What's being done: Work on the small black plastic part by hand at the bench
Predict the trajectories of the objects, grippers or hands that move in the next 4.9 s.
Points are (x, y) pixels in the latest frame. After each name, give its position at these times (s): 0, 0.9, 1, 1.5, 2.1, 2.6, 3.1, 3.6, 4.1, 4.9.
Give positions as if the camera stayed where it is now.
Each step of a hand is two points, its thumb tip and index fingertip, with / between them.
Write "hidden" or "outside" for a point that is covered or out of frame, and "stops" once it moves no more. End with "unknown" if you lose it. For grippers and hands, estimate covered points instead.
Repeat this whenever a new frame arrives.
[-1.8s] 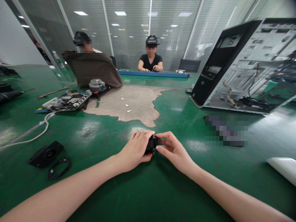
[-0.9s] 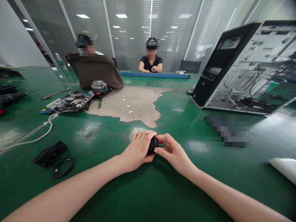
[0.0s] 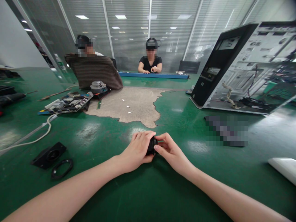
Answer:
right hand: (155, 146)/(156, 141) (156, 149)/(156, 142) (156, 147)/(156, 142) (156, 149)/(156, 144) (157, 150)/(157, 145) stops

